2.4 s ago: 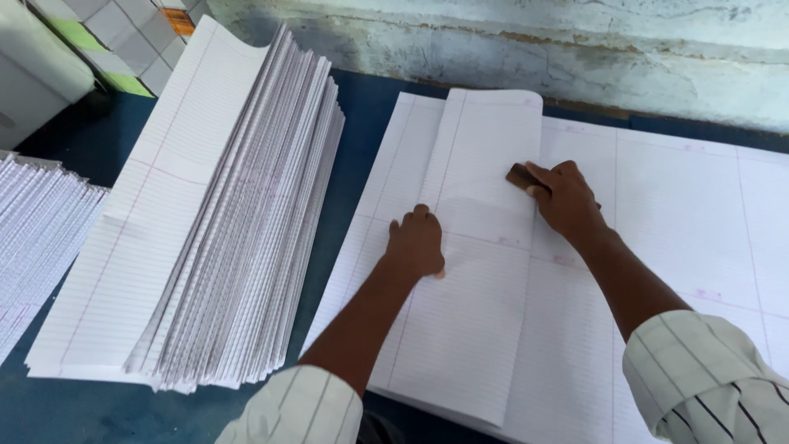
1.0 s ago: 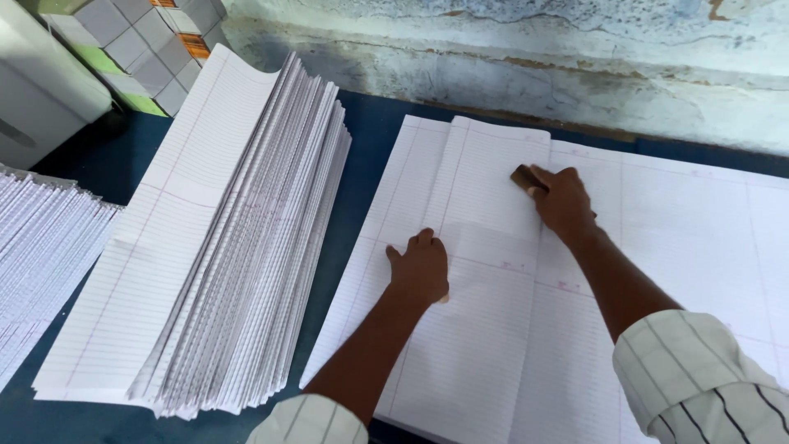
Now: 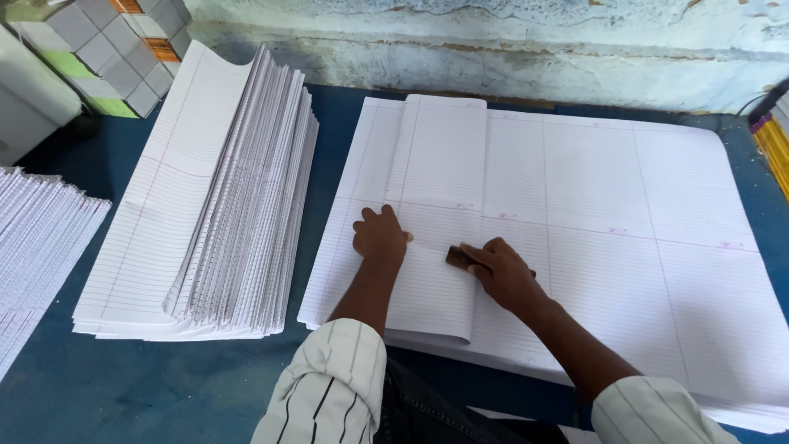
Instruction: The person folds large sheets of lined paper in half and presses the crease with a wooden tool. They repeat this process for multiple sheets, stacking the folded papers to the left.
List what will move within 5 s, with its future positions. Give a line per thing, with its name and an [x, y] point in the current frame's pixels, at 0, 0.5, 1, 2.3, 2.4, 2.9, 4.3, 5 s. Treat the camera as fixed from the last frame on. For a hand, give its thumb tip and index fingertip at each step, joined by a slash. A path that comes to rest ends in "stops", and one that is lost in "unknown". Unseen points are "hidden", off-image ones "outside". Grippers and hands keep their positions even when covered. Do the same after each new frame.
wooden creasing tool: [471, 260] [487, 319] [505, 346] outside outside stops
folded lined paper: [435, 212] [437, 213] [440, 214] [432, 215] [428, 214] [424, 210] [549, 225] [528, 230]
left hand: [412, 238]/[387, 225] [412, 237]/[390, 229] [416, 246]/[411, 246] [481, 262]/[454, 231] [479, 254]/[454, 225] [463, 239]/[456, 231] [512, 220]/[513, 226] [496, 256]/[471, 235]
right hand: [470, 271]/[464, 246] [483, 321]/[467, 297] [493, 344]/[470, 322] outside outside outside [593, 270]/[588, 277] [552, 284]/[570, 272]

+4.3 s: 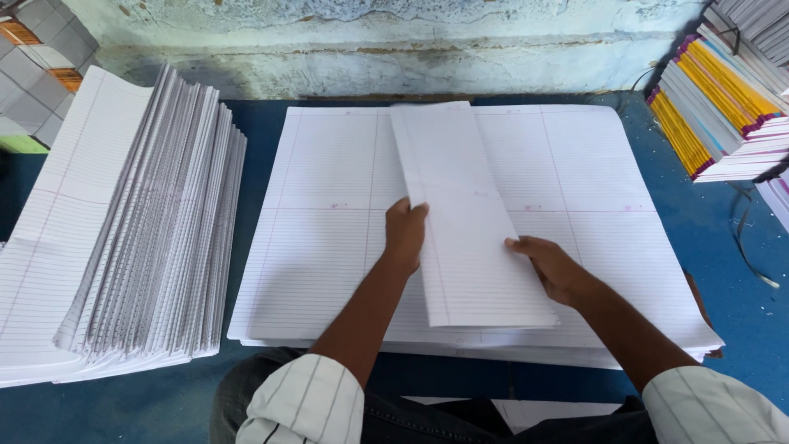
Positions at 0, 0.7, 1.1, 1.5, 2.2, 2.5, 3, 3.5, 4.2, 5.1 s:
folded lined paper: [464, 205] [448, 212] [405, 202] [270, 145] outside outside [42, 204] [56, 210] [61, 211] [11, 213]
left hand: [427, 204]/[430, 210] [423, 242]/[400, 225] [371, 210]/[357, 179] [243, 159]/[225, 124] outside outside [9, 227]/outside [46, 230]/[0, 200] [39, 227]/[13, 221] [147, 165]/[118, 122]
right hand: [505, 241]/[509, 249] [474, 260]/[492, 247] [424, 234]/[437, 215] [298, 191]/[312, 163] outside/[31, 195] outside/[16, 221] [41, 261]/[72, 220] [61, 271]/[99, 220] [59, 267]/[124, 214] [295, 212]/[321, 205]

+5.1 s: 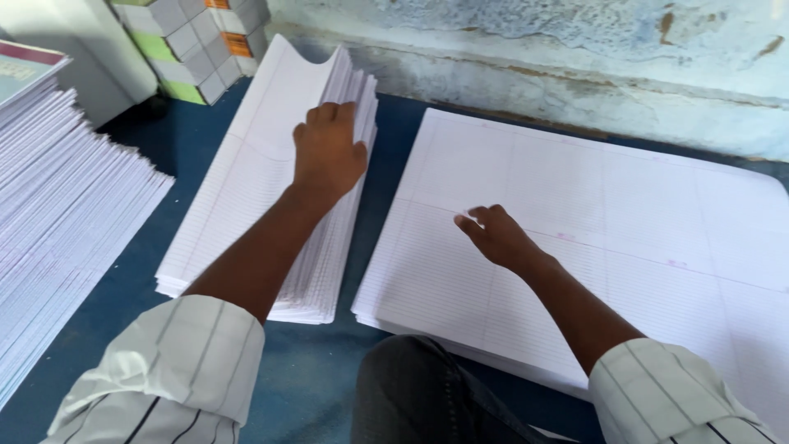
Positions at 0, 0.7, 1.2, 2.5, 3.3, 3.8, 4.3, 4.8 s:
folded lined paper: [256, 163] [281, 177] [281, 177] hidden hidden hidden hidden hidden
large lined paper sheet: [604, 249] [604, 249] [604, 249] [577, 260] [611, 272] [599, 266] [595, 266] [602, 266]
left hand: [359, 147]/[350, 105] [544, 306]/[536, 283] [569, 354]/[542, 309] outside/[738, 422] outside outside outside outside
right hand: [459, 219]/[473, 218] [576, 324]/[581, 295] [648, 352]/[662, 317] outside outside outside outside outside

